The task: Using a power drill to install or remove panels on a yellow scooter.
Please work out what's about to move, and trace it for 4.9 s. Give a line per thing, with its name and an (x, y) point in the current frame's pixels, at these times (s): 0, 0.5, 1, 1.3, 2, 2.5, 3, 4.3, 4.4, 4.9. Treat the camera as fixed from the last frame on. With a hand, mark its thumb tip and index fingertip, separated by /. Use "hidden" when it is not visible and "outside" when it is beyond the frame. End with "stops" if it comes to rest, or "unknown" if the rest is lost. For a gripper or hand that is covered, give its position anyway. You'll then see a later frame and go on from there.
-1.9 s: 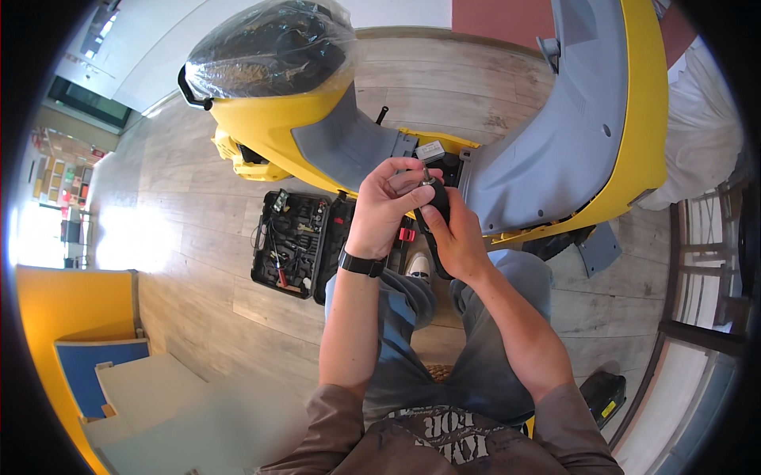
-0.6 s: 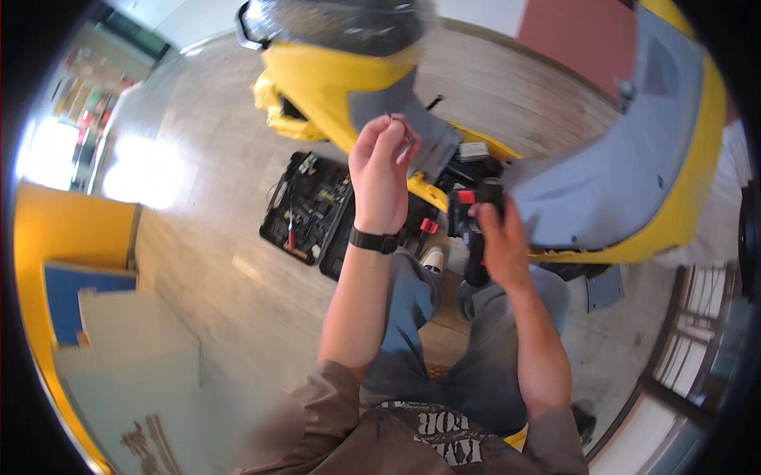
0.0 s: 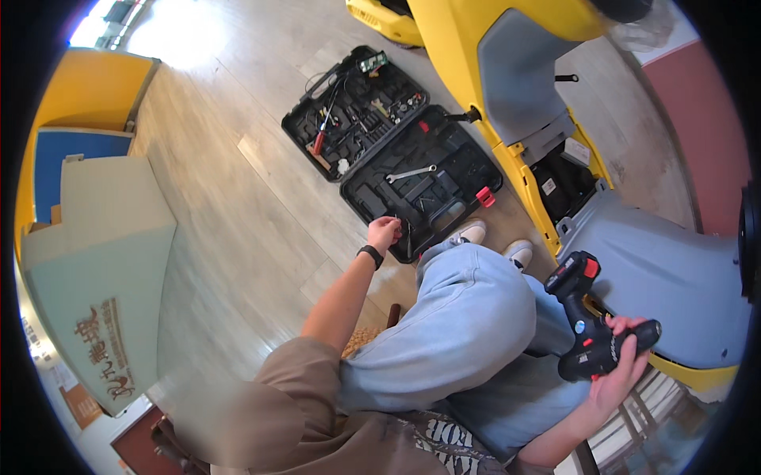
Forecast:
black cordless drill: (592, 332) (586, 333) (583, 327) (584, 324) (585, 325) (582, 325) (572, 332) (606, 327) (607, 325) (608, 316)
thin screwdriver bit: hidden (428, 202) (428, 202) (428, 202) (428, 202) (433, 203) (511, 231) (647, 324) (645, 322) (637, 315)
left hand: (398, 220)/(399, 222) (397, 203)/(398, 205) (400, 183)/(397, 182) (408, 168)/(408, 165) (422, 210)/(422, 204) (428, 206)/(427, 203) (506, 237)/(510, 225) (640, 339)/(655, 320) (638, 337)/(652, 318) (622, 343)/(645, 307)
right hand: (629, 338)/(632, 320) (625, 345)/(631, 330) (623, 348)/(629, 334) (624, 347)/(632, 329) (621, 351)/(630, 334) (618, 349)/(626, 331) (587, 338)/(603, 327) (592, 326)/(610, 312) (591, 325)/(610, 308) (592, 316)/(620, 287)

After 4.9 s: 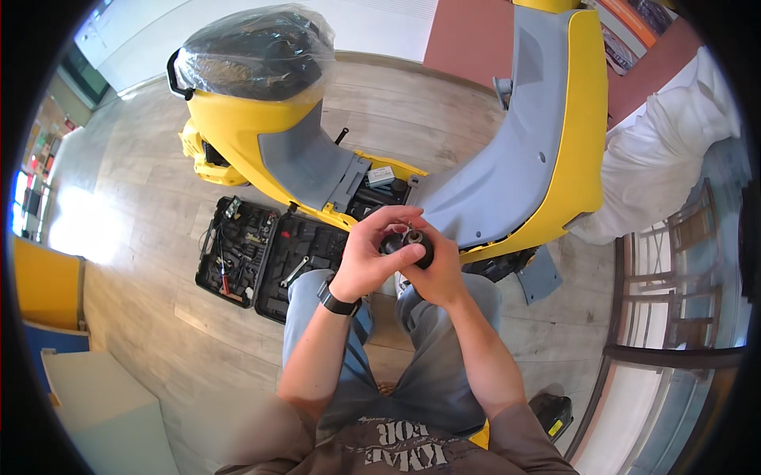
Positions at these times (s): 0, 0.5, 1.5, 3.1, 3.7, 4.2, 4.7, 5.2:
black cordless drill: (411, 248) (415, 243) (421, 242) (414, 228) (411, 232) (407, 235) stops
thin screwdriver bit: (410, 227) (417, 217) (429, 220) (445, 242) (436, 240) (429, 243) stops
left hand: (418, 250)/(415, 218) (419, 253)/(404, 209) (404, 237)/(377, 198) (430, 276)/(418, 226) (426, 264)/(410, 224) (432, 268)/(425, 228) (421, 267)/(424, 221) (420, 272)/(429, 230)
right hand: (394, 257)/(404, 226) (391, 246)/(407, 230) (402, 246)/(419, 239) (404, 247)/(422, 234) (400, 248)/(416, 239) (394, 256)/(410, 238) stops

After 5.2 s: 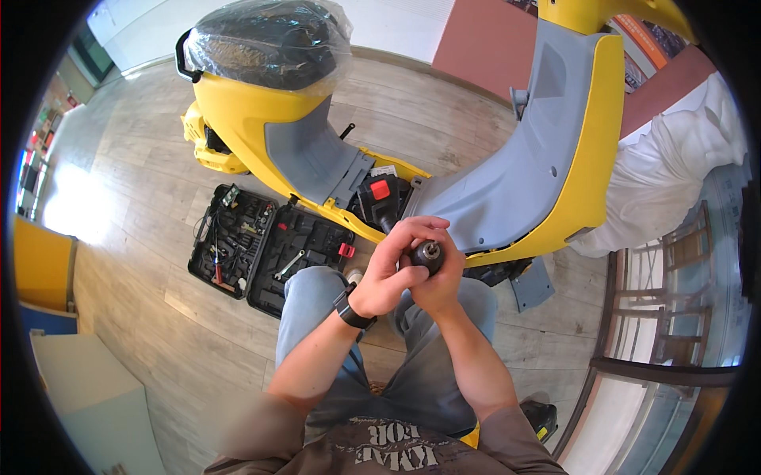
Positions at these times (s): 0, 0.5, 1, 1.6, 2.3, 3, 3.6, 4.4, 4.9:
black cordless drill: (411, 237) (413, 240) (412, 241) (408, 250) (428, 247) (421, 140) (435, 125) (441, 121) (443, 119)
thin screwdriver bit: (434, 247) (429, 246) (429, 243) (430, 247) (502, 183) (495, 101) hidden hidden hidden
left hand: (427, 276)/(438, 234) (427, 272)/(435, 237) (439, 275)/(435, 237) (433, 272)/(430, 244) (415, 267)/(432, 223) (435, 144)/(446, 145) (444, 138)/(451, 134) (449, 132)/(455, 128) (451, 130)/(455, 125)
right hand: (401, 255)/(416, 244) (399, 255)/(413, 239) (402, 252)/(412, 243) (396, 266)/(405, 244) (477, 198)/(467, 207) (541, 117)/(530, 102) (549, 120)/(524, 109) (549, 117)/(527, 111) (556, 120)/(533, 117)

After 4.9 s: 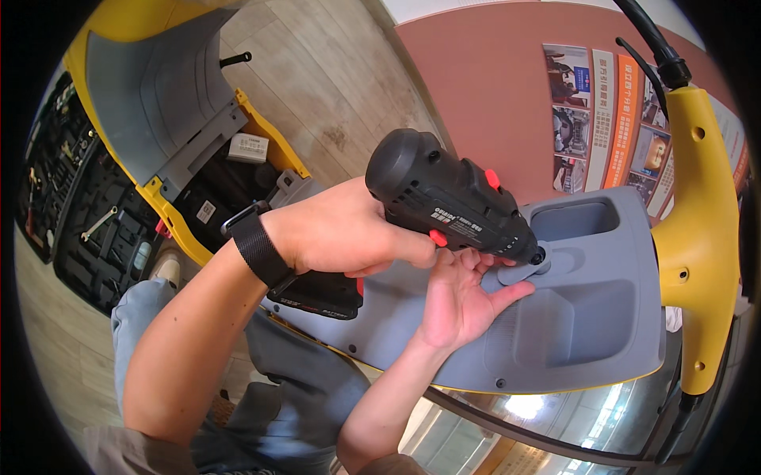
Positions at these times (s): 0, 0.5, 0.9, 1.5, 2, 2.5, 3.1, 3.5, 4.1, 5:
black cordless drill: (422, 217) (426, 209) (430, 204) (432, 206) (432, 206) (414, 193) (339, 155) (323, 197) (292, 184) (279, 180)
thin screwdriver bit: hidden hidden hidden hidden hidden hidden (504, 119) (499, 142) (479, 109) (431, 134)
gray plastic hook: (527, 270) (527, 270) (527, 270) (527, 270) (527, 270) (530, 267) (443, 255) (401, 287) (389, 280) (296, 265)
left hand: (426, 260)/(434, 246) (431, 256)/(434, 245) (436, 257)/(433, 246) (436, 261)/(435, 247) (439, 260)/(438, 249) (411, 255)/(409, 247) (372, 216)/(381, 166) (361, 270)/(371, 210) (343, 258)/(349, 187) (287, 246)/(319, 186)
right hand: (533, 288)/(515, 263) (540, 288)/(512, 272) (538, 285)/(513, 272) (538, 287)/(513, 272) (539, 285)/(515, 272) (536, 285)/(512, 271) (459, 263)/(427, 278) (420, 282)/(393, 310) (413, 273)/(391, 283) (370, 230)/(365, 222)

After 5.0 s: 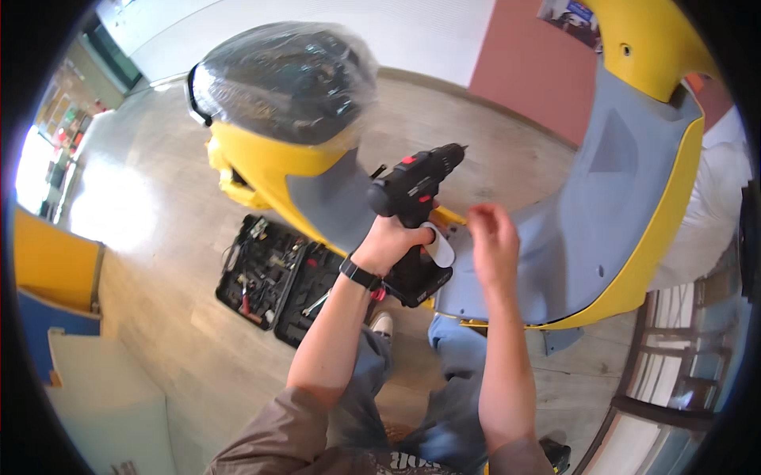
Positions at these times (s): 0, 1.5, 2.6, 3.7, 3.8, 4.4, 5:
black cordless drill: (411, 204) (312, 301) (268, 337) (479, 270) (484, 271) (468, 247) (438, 248)
left hand: (427, 233)/(435, 202) (318, 312)/(305, 309) (278, 336)/(274, 314) (476, 304)/(491, 287) (476, 314)/(491, 297) (477, 280)/(484, 258) (430, 293)/(441, 265)
right hand: (471, 211)/(472, 211) (471, 237)/(473, 241) (454, 246)/(458, 248) (595, 293)/(646, 294) (599, 296)/(649, 297) (601, 291)/(652, 290) (590, 297)/(643, 291)

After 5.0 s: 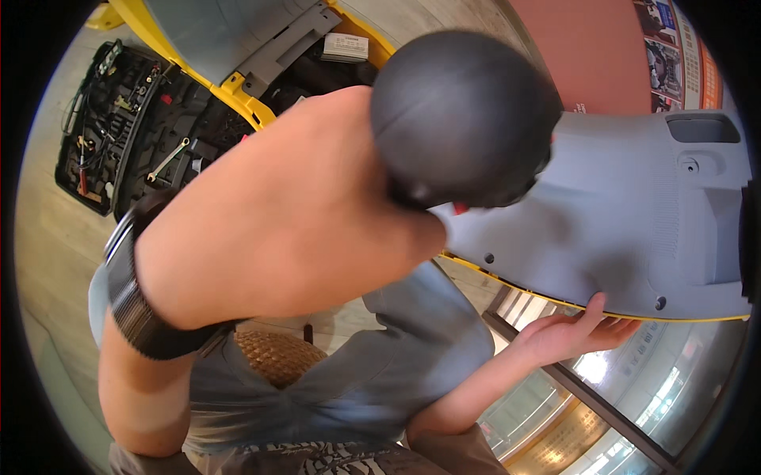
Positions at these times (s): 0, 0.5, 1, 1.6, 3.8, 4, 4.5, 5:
black cordless drill: (464, 125) (296, 184) (299, 175) (303, 183) (310, 181) (312, 180) (313, 180) (313, 154)
left hand: (410, 227)/(454, 165) (254, 227)/(281, 150) (301, 208)/(303, 208) (303, 210)/(306, 213) (307, 214)/(308, 215) (307, 212)/(306, 215) (307, 211)/(310, 213) (326, 193)/(333, 194)
right hand: (602, 291)/(638, 308) (527, 290)/(562, 280) (526, 286)/(567, 280) (530, 284)/(564, 277) (536, 284)/(560, 275) (536, 283)/(560, 276) (537, 284)/(561, 278) (524, 281)/(565, 282)

